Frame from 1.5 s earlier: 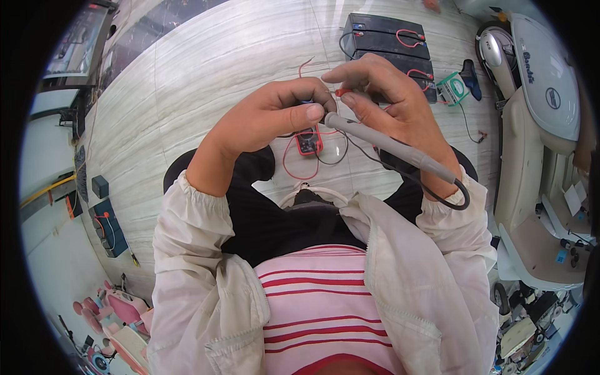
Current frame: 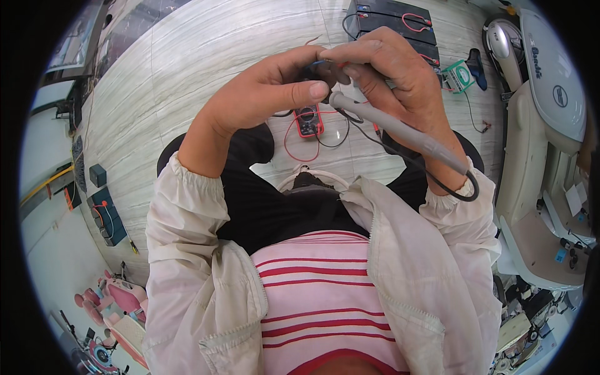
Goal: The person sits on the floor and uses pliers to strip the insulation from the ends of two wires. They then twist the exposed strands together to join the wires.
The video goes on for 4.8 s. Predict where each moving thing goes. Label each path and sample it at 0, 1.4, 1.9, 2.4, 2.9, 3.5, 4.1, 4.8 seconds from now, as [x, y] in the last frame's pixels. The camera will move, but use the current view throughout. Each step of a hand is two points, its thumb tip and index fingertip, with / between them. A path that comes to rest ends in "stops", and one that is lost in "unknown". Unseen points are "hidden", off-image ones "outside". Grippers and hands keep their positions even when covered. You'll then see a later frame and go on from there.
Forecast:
gray multimeter probe with black lead: [398, 128] [399, 119] [402, 118] [403, 117] [403, 115] [399, 119] stops
red multimeter probe: [347, 70] [349, 51] [349, 51] [347, 51] [347, 50] [346, 51] [343, 52] [341, 55]
left hand: [324, 89]/[344, 61] [330, 81]/[334, 42] stops
right hand: [350, 72]/[332, 56] [353, 57]/[338, 36] [354, 57]/[338, 39] [352, 57]/[336, 40] [353, 57]/[333, 40] [352, 56]/[335, 39] [349, 58]/[333, 40] [346, 63]/[333, 42]

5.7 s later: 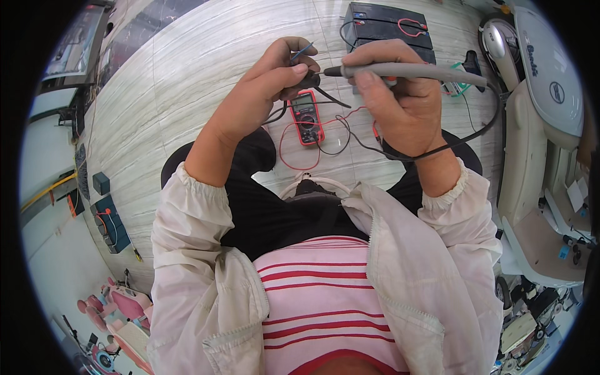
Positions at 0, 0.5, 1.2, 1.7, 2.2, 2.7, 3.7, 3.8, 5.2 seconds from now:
gray multimeter probe with black lead: [408, 70] [399, 69] [381, 108] [372, 175] [369, 186] [381, 167] [378, 162] [378, 161] [364, 173]
red multimeter probe: [385, 82] [381, 81] [371, 67] [339, 62] [329, 63] [332, 62] [328, 61] [327, 62] [333, 60]
black plug cable with stripped wire ends: [308, 80] [301, 74] [293, 71] [301, 96] [305, 105] [301, 93] [298, 90] [298, 91] [296, 95]
left hand: [300, 63]/[313, 52] [292, 60]/[310, 48] [310, 77]/[309, 46] [321, 115]/[317, 88] [324, 124]/[319, 97] [323, 111]/[325, 82] [321, 107]/[317, 79] [320, 107]/[317, 79] [319, 112]/[317, 74]
right hand: [356, 79]/[348, 67] [349, 82]/[342, 71] [363, 66]/[349, 55] [342, 64]/[333, 56] [332, 68]/[322, 60] [334, 63]/[324, 55] [335, 67]/[324, 60] [335, 67]/[324, 60] [336, 67]/[326, 49]

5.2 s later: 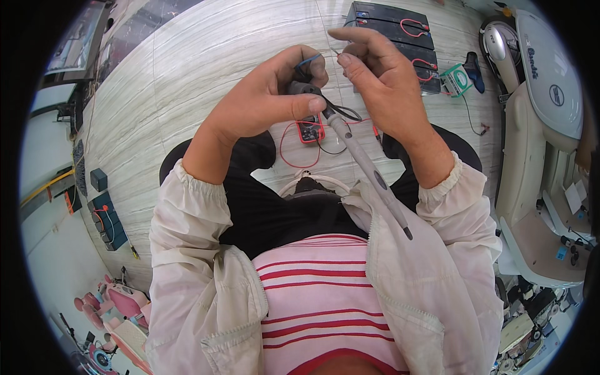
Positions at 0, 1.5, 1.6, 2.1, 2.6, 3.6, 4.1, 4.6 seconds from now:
gray multimeter probe with black lead: [369, 169] [372, 166] [373, 167] [372, 167] [386, 116] [384, 69] [389, 83] [377, 86]
red multimeter probe: [340, 56] [337, 59] [337, 60] [337, 60] [348, 68] [370, 87] [374, 92] [371, 83]
black plug cable with stripped wire ends: [303, 89] [305, 87] [305, 88] [306, 89] [297, 67] [313, 93] [315, 83] [310, 80]
left hand: [327, 107]/[324, 70] [327, 106]/[328, 70] [327, 106]/[327, 70] [327, 105]/[328, 73] [302, 66]/[318, 57] [314, 65]/[328, 78] [319, 69]/[326, 66] [336, 99]/[325, 71]
right hand: [343, 63]/[333, 45] [342, 66]/[330, 49] [340, 66]/[329, 47] [343, 67]/[330, 52] [336, 106]/[324, 83] [334, 88]/[326, 77] [340, 89]/[330, 73] [330, 92]/[331, 76]

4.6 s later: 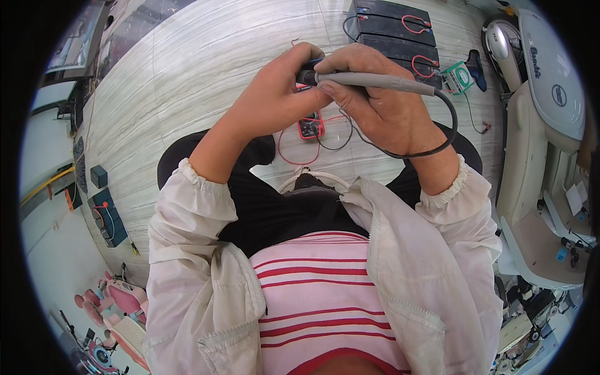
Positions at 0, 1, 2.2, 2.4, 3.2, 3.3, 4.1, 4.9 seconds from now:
gray multimeter probe with black lead: [375, 81] [244, 15] [262, 21] [260, 22] [259, 20] [259, 19] [252, 16] [249, 17]
red multimeter probe: [369, 78] [365, 63] [333, 58] [332, 58] [332, 58] [332, 58] [340, 48] [340, 58]
black plug cable with stripped wire ends: [307, 75] [301, 61] [306, 73] [305, 73] [305, 73] [304, 73] [301, 69] [303, 78]
left hand: [334, 94]/[323, 67] [281, 49]/[322, 58] [290, 56]/[326, 63] [285, 59]/[326, 58] [286, 52]/[326, 67] [286, 50]/[326, 67] [282, 46]/[324, 65] [283, 55]/[329, 68]
right hand: [327, 87]/[328, 71] [344, 62]/[343, 50] [335, 60]/[326, 52] [337, 60]/[328, 51] [336, 62]/[329, 53] [336, 63]/[328, 52] [341, 56]/[339, 26] [334, 65]/[326, 54]

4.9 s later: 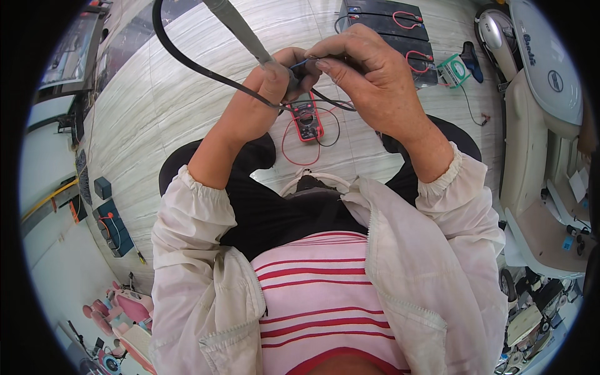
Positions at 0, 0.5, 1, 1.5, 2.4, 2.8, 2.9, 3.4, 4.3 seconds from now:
gray multimeter probe with black lead: [236, 25] [255, 24] [356, 56] [390, 53] [368, 76] [366, 74] [365, 70] [361, 70] [360, 63]
red multimeter probe: [328, 59] [350, 55] [365, 83] [388, 83] [366, 98] [365, 94] [364, 90] [360, 91] [363, 85]
left hand: [271, 60]/[320, 70] [284, 60]/[318, 69] [330, 100]/[331, 76] [325, 93]/[326, 76] [330, 97]/[332, 77] [326, 88]/[324, 72] [323, 82]/[321, 70] [322, 87]/[319, 73] [319, 77]/[314, 66]
right hand: [323, 66]/[314, 56] [321, 66]/[317, 42] [318, 87]/[316, 69] [343, 65]/[342, 53] [326, 89]/[323, 76] [325, 86]/[322, 73] [326, 82]/[323, 69] [325, 83]/[320, 71] [326, 77]/[321, 67]

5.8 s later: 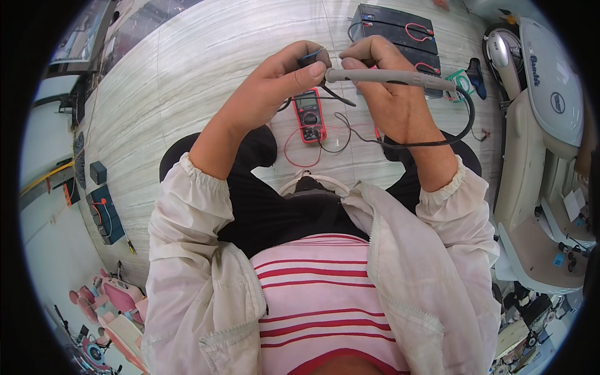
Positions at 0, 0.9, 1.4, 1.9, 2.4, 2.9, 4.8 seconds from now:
gray multimeter probe with black lead: [392, 76] [401, 87] [398, 85] [400, 91] [400, 91] [400, 92] [381, 52]
red multimeter probe: [372, 67] [347, 62] [344, 64] [344, 63] [345, 62] [343, 64] hidden
black plug cable with stripped wire ends: [314, 70] [322, 70] [319, 70] [320, 71] [321, 71] [319, 70] [321, 93]
left hand: [324, 66]/[332, 64] [329, 73]/[339, 62] [325, 72]/[338, 61] [327, 76]/[340, 64] [326, 74]/[340, 64] [328, 72]/[340, 68] [323, 65]/[342, 82]
right hand: [350, 64]/[349, 53] [343, 64]/[336, 53] [338, 69]/[332, 54] [339, 67]/[336, 59] [339, 68]/[336, 55] [338, 69]/[335, 55] [349, 72]/[335, 65]

